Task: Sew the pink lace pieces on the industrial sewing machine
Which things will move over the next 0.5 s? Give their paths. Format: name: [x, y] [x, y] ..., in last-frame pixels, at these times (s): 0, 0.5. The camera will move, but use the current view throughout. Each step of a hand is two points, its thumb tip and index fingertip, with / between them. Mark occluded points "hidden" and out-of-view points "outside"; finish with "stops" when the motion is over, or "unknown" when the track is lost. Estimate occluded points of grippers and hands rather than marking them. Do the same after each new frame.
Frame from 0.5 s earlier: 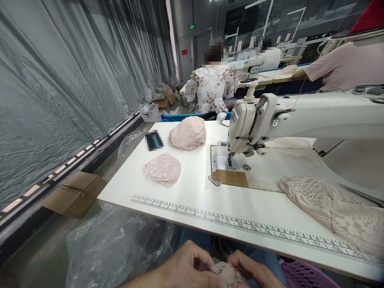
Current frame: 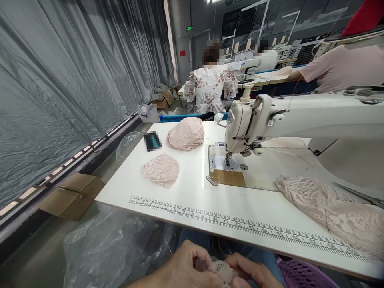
pink lace piece: [223, 274] [200, 232]
left hand: [221, 284]/[208, 283] [193, 229]/[190, 231]

